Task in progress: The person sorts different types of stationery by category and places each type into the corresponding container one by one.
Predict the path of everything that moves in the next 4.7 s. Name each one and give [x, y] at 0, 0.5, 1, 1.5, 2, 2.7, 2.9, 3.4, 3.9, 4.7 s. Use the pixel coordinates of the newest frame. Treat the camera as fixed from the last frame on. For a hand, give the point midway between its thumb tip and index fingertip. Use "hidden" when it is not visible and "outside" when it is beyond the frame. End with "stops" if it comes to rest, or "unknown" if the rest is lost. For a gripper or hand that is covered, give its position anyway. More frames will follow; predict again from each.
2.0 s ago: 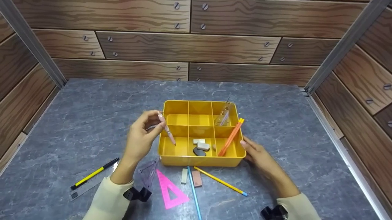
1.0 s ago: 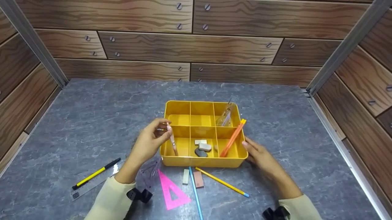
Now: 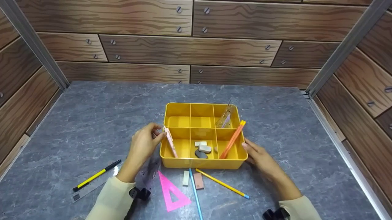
yellow and black pen: [97, 175] [97, 175] [97, 175] [97, 175] [97, 175] [100, 175] [100, 175] [101, 171] [106, 159] [127, 138]
left hand: [170, 133] [168, 132] [149, 136] [131, 150] [114, 167] [102, 181] [101, 181] [103, 178] [110, 163] [126, 139]

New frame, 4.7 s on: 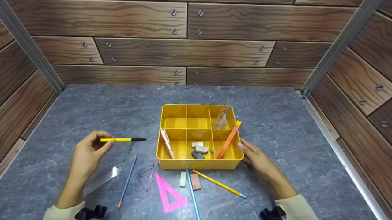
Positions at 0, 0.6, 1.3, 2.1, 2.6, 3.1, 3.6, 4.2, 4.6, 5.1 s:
yellow and black pen: [122, 140] [137, 127] [149, 123] [161, 134] [167, 142] [168, 143] stops
left hand: [122, 141] [137, 129] [151, 123] [165, 132] [173, 136] [173, 134] [176, 141] [191, 177] [193, 183] [189, 184]

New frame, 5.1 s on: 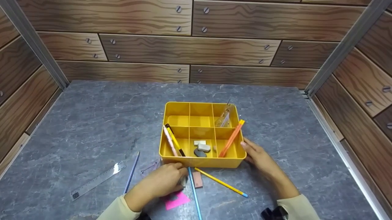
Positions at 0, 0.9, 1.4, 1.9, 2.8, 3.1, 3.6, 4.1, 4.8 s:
off-white rectangular eraser: [184, 180] [197, 165] [201, 149] [197, 150] [191, 151] stops
yellow pencil with blue end: [222, 182] [222, 182] [222, 182] [222, 182] [222, 182] [222, 182] [222, 180] [223, 176] [229, 176]
left hand: [191, 182] [205, 167] [210, 152] [214, 150] [213, 177] [211, 182] [206, 181] [206, 182] [210, 178]

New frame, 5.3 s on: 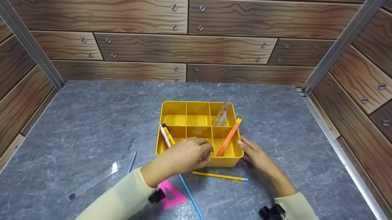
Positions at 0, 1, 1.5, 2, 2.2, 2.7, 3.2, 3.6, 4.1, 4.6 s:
pink eraser: [208, 158] hidden hidden [198, 153] stops
yellow pencil with blue end: [220, 176] [220, 176] [220, 176] [220, 176] [231, 177] [229, 183] [232, 180] [234, 167] [237, 145] [236, 127]
left hand: [214, 159] [216, 150] [229, 174] [230, 179] [228, 179] [227, 180] [230, 179] [235, 169] [240, 148] [239, 131]

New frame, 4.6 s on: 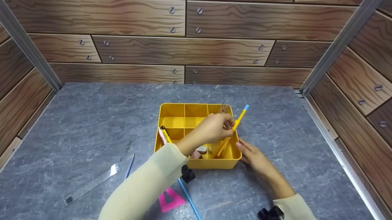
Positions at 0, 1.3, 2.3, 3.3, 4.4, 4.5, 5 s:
yellow pencil with blue end: [234, 129] [229, 141] stops
clear straight ruler: [92, 184] [92, 184] [92, 184] [92, 184] [93, 176] [92, 174] [95, 169]
left hand: [237, 133] [221, 140] [163, 149] [109, 182] [96, 184] [92, 185] [94, 176]

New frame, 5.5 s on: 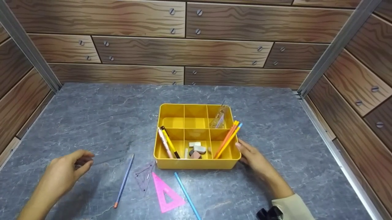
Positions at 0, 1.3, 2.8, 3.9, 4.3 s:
clear straight ruler: [107, 156] [166, 114] [218, 111] [219, 110] [219, 114]
left hand: [102, 161] [162, 113] [221, 112] [230, 109] [224, 113]

